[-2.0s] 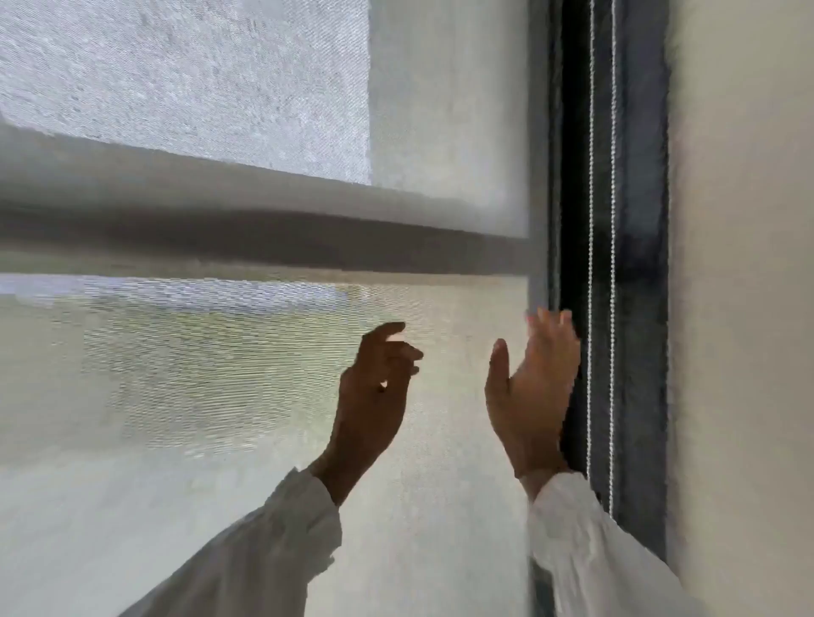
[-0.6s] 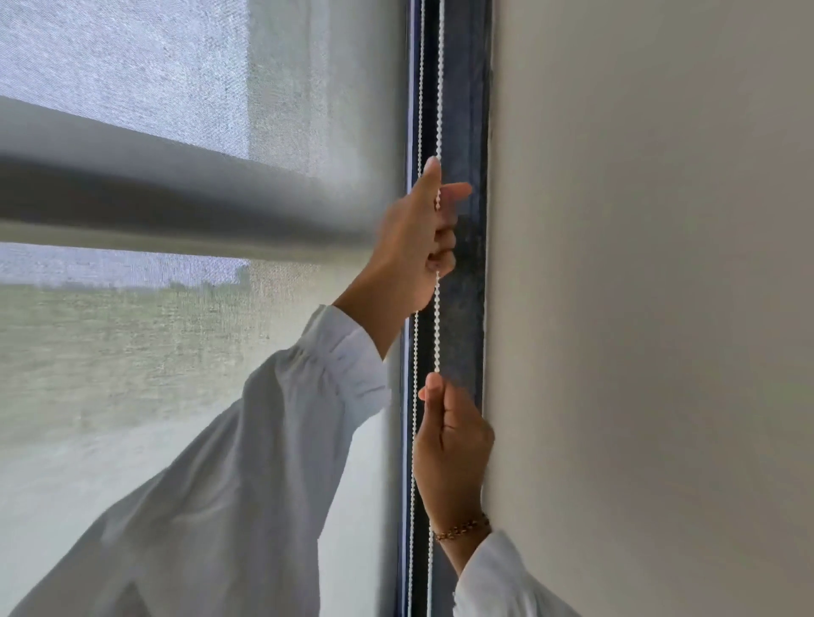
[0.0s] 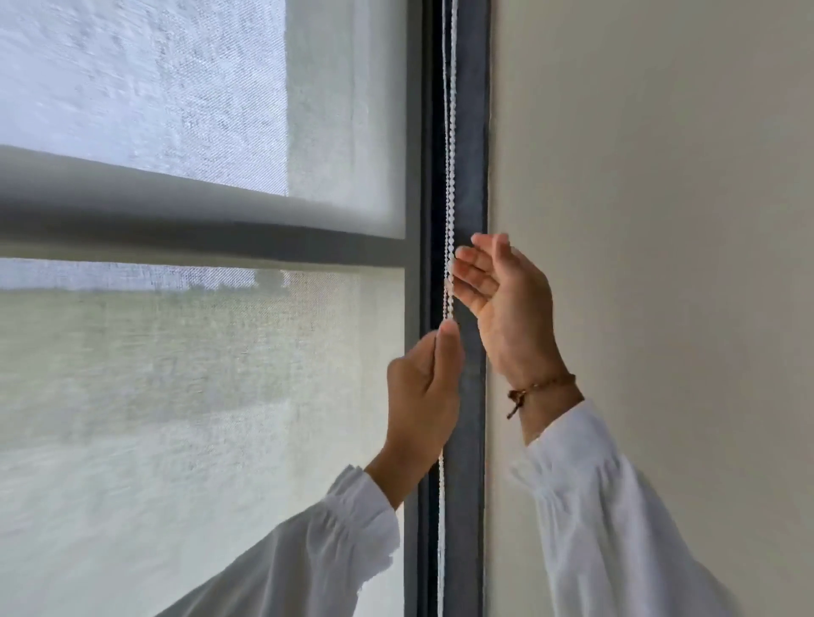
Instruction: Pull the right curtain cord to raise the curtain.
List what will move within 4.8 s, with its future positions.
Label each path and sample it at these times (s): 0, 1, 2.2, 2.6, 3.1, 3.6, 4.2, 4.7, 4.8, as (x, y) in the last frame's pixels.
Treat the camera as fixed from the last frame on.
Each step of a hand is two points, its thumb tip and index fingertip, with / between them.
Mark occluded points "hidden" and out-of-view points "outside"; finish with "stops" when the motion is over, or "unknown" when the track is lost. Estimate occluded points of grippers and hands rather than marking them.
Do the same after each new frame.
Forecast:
white bead chain: (449, 299) (489, 316) (456, 326) (457, 313) (478, 293) (472, 324) (514, 335) (528, 328) (517, 324)
grey roller blind: (203, 305) (209, 309) (267, 303) (275, 318) (266, 315) (259, 329) (287, 317) (275, 303) (276, 298)
left hand: (451, 323)/(452, 380) (467, 190)/(502, 231) (445, 221)/(471, 251) (452, 299)/(463, 340) (440, 388)/(450, 432) (461, 239)/(482, 256) (508, 347)/(518, 399) (456, 367)/(499, 390) (454, 326)/(496, 339)
right hand: (498, 237)/(467, 237) (460, 362)/(446, 406) (442, 370)/(435, 411) (496, 280)/(459, 287) (489, 219)/(472, 258) (469, 352)/(459, 393) (565, 215)/(520, 229) (554, 195)/(535, 250) (536, 229)/(529, 281)

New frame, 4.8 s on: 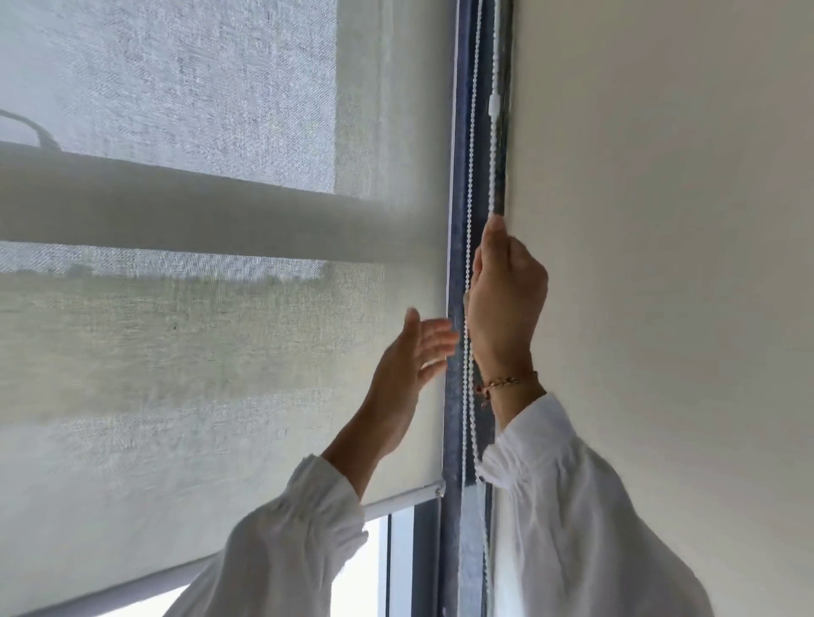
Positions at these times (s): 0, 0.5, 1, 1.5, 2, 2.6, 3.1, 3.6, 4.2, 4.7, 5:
white bead chain: (473, 312) (447, 315) (442, 310) (461, 307) (466, 296) (459, 299) (477, 300) (478, 299) (490, 273) (469, 264) (454, 277)
grey roller blind: (225, 277) (233, 250) (218, 218) (217, 204) (236, 179) (248, 165) (240, 133) (243, 129) (248, 118) (233, 112) (169, 106)
left hand: (415, 312)/(462, 327) (448, 181)/(468, 218) (441, 341)/(452, 381) (440, 382)/(456, 422) (444, 202)/(479, 215) (449, 203)/(465, 246) (468, 354)/(472, 400) (456, 355)/(485, 395) (479, 186)/(503, 187) (468, 208)/(483, 201) (412, 223)/(416, 204)
right hand: (493, 217)/(477, 269) (442, 378)/(441, 431) (501, 258)/(468, 262) (470, 211)/(453, 258) (466, 338)/(448, 380) (531, 301)/(476, 298) (492, 187)/(468, 209) (492, 213)/(466, 255) (492, 273)/(470, 311) (464, 269)/(439, 291) (433, 295)/(469, 284)

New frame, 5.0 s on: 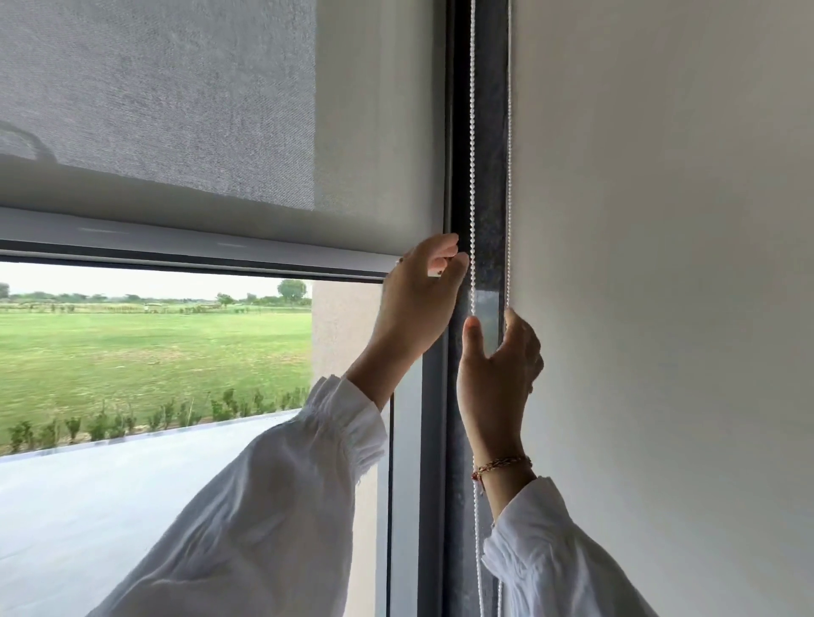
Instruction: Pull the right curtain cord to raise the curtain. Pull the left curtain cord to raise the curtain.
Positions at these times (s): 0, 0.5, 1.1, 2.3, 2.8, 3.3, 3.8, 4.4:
left hand: (461, 254)/(459, 235) outside unknown
right hand: (475, 321)/(503, 309) outside unknown

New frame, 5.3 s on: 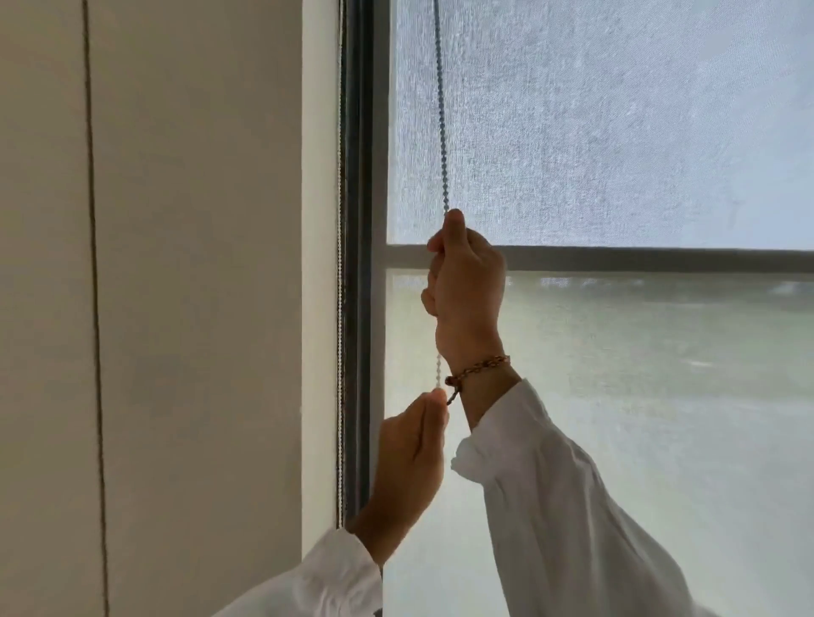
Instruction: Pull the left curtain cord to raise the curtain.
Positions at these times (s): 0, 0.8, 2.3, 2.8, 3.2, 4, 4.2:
white bead chain: (443, 305) (364, 300) (309, 335) (306, 382) (313, 337) (305, 326) (321, 311)
grey roller blind: (591, 305) (541, 307) (517, 316) (494, 309) (457, 300) (449, 268) (469, 260)
left hand: (439, 394)/(442, 434) (349, 173)/(371, 197) (330, 259)/(333, 304) (340, 450)/(329, 510) (322, 423)/(337, 461) (326, 203)/(345, 230) (317, 237)/(318, 278)
right hand: (451, 212)/(422, 248) (382, 341)/(372, 384) (360, 397)/(349, 453) (377, 272)/(354, 283) (344, 242)/(316, 294) (321, 412)/(335, 467) (381, 408)/(362, 436)

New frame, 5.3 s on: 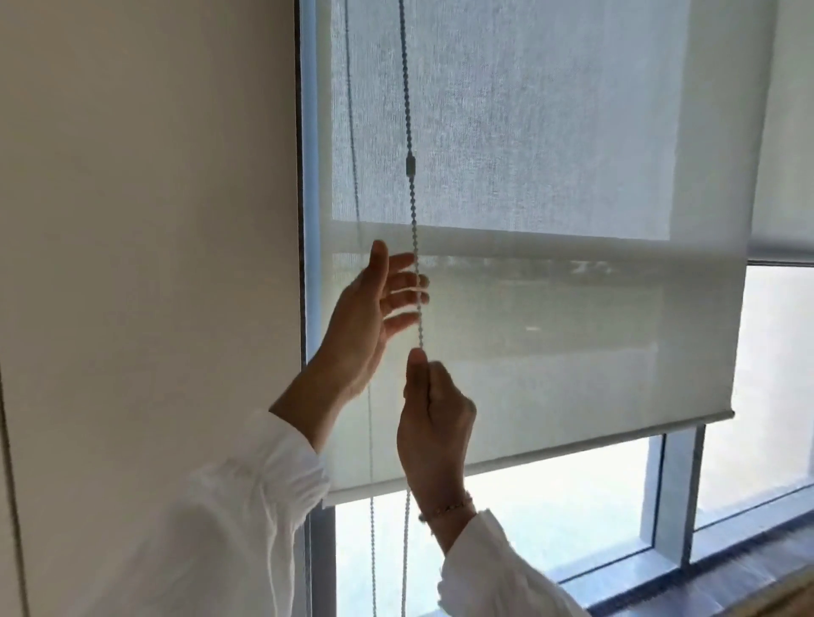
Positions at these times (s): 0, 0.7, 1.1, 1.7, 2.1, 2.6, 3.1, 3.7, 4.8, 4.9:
white bead chain: (420, 312) (374, 327) (391, 336) (404, 311) (409, 301) (419, 300) (435, 273) (413, 270) (411, 251) (410, 251)
grey roller blind: (534, 232) (542, 229) (534, 219) (529, 193) (525, 181) (520, 160) (533, 134) (541, 110) (544, 78) (548, 76)
left hand: (377, 247)/(427, 263) (371, 275)/(384, 324) (393, 400)/(388, 449) (372, 224)/(408, 224) (402, 188)/(417, 223) (426, 394)/(438, 432) (367, 285)/(421, 296) (410, 132)/(440, 166) (403, 324)/(428, 373) (402, 338)/(419, 387)
right hand: (413, 354)/(412, 401) (453, 317)/(445, 311) (392, 224)/(365, 255) (404, 342)/(399, 387) (417, 355)/(399, 390) (430, 219)/(409, 228) (439, 217)/(421, 267) (419, 323)/(422, 378) (413, 178)/(388, 199) (413, 187)/(385, 210)

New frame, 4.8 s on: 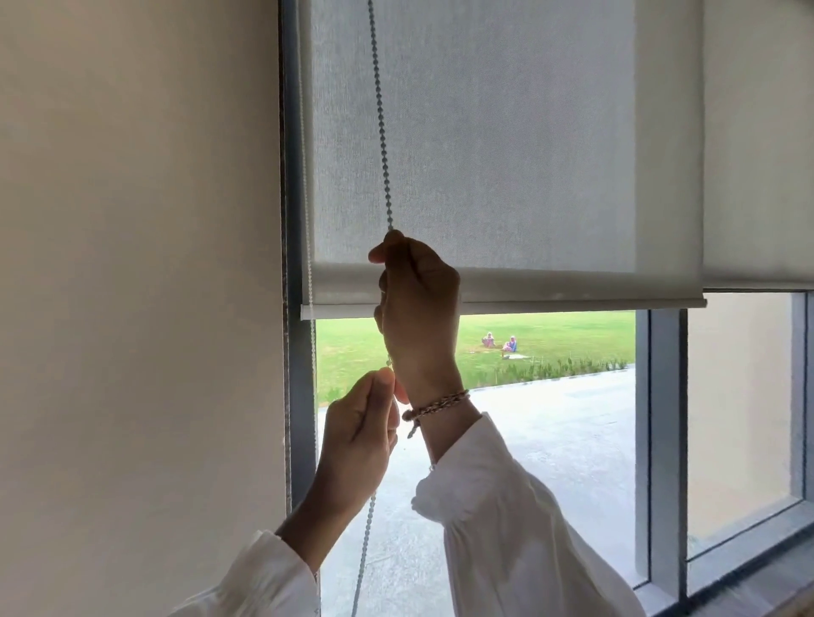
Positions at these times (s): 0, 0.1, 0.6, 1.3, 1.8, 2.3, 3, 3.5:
white bead chain: (390, 305) (390, 305) (396, 298) (373, 309) (363, 305) (367, 305) (363, 309) (389, 330)
grey roller blind: (502, 156) (505, 155) (513, 142) (506, 133) (497, 131) (497, 133) (486, 140) (484, 176)
left hand: (385, 372)/(410, 422) (385, 385)/(402, 435) (409, 439)/(411, 476) (398, 489)/(382, 523) (394, 486)/(367, 510) (394, 488)/(371, 516) (378, 504)/(390, 529) (378, 461)/(399, 488)
right hand: (391, 238)/(368, 260) (391, 247)/(366, 270) (399, 313)/(373, 324) (382, 353)/(360, 360) (374, 356)/(352, 359) (376, 360)/(355, 358) (369, 377)/(349, 383) (389, 358)/(368, 363)

